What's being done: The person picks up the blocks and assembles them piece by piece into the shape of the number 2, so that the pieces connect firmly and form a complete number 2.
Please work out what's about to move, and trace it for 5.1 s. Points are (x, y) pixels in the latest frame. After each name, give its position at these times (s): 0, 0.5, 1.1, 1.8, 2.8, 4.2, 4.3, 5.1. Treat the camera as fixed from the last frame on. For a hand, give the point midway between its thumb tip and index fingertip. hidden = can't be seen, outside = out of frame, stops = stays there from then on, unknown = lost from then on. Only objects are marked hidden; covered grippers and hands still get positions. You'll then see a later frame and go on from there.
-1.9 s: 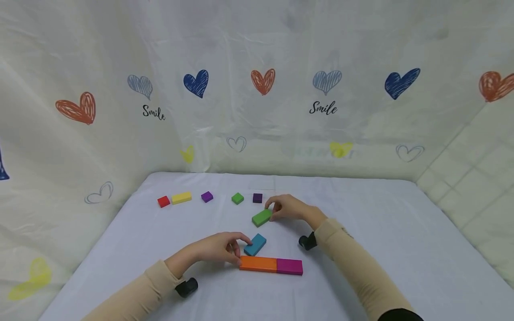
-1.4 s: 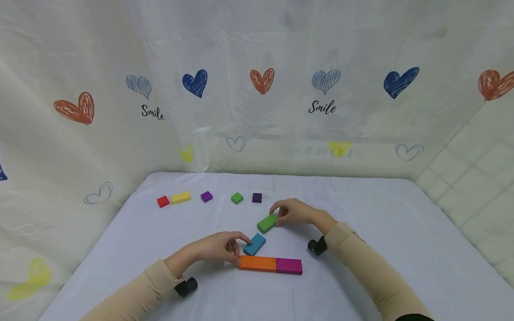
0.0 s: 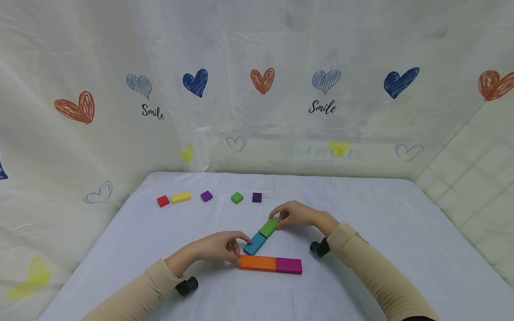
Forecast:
right hand: (280, 224) (280, 224) (280, 225) (279, 224) (284, 219) (265, 197) stops

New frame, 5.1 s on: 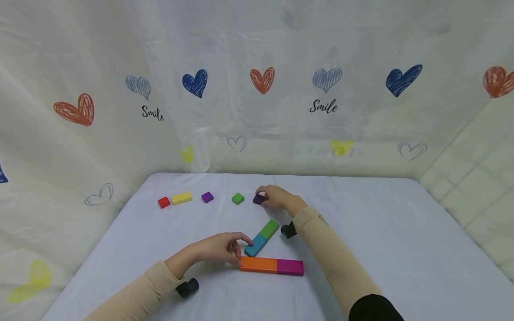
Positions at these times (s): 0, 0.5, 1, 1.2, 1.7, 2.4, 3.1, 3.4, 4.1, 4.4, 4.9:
dark purple square block: (259, 199) (260, 201) (261, 201) (262, 201) (262, 201) (270, 206) (273, 211) stops
right hand: (265, 200) (269, 201) (270, 202) (271, 203) (271, 203) (279, 209) (283, 214) stops

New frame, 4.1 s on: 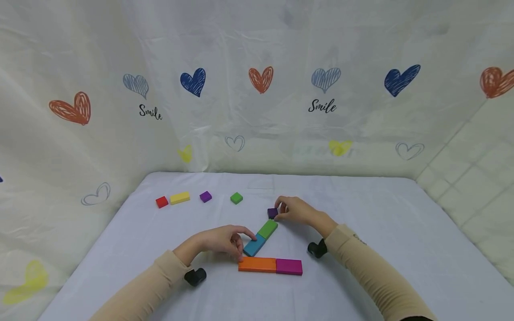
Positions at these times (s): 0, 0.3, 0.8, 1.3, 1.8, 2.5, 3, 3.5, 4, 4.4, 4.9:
left hand: (256, 250) (256, 251) (256, 251) (256, 250) (256, 251) (256, 250) (256, 251) (246, 218) (237, 193) (240, 192) (245, 197)

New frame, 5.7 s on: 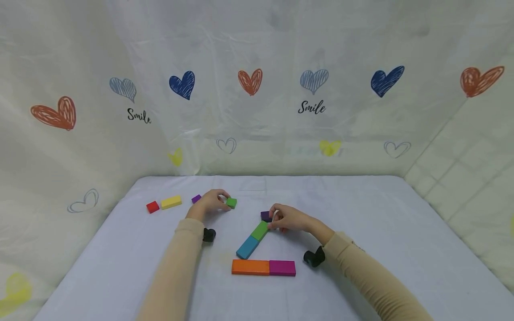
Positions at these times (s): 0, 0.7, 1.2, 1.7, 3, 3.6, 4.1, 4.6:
green square block: (231, 202) (232, 203) (236, 201) (246, 201) (257, 204) stops
left hand: (236, 205) (237, 205) (242, 203) (252, 202) (263, 205) stops

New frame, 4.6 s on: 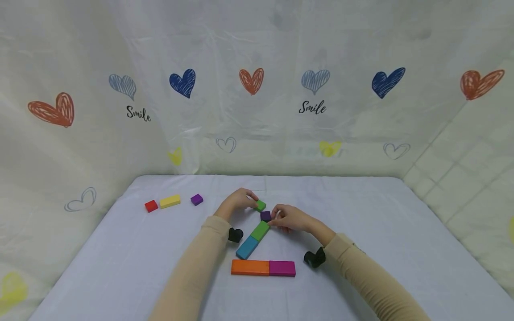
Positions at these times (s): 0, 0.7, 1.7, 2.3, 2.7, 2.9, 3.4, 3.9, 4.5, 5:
left hand: (264, 204) (264, 205) (264, 206) (264, 206) (265, 206) (265, 206) (265, 206) (262, 202) (224, 193) (202, 198)

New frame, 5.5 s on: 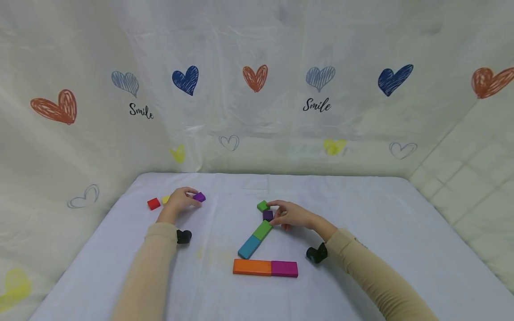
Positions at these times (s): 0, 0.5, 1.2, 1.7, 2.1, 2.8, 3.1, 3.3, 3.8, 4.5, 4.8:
bright purple square block: (199, 197) (200, 197) (208, 196) (217, 195) (225, 196) (235, 196) (240, 196) (244, 196) (249, 200) (252, 199) (253, 200)
left hand: (205, 200) (206, 200) (214, 198) (223, 197) (231, 197) (241, 198) (247, 198) (250, 198) (256, 200) (259, 200) (260, 201)

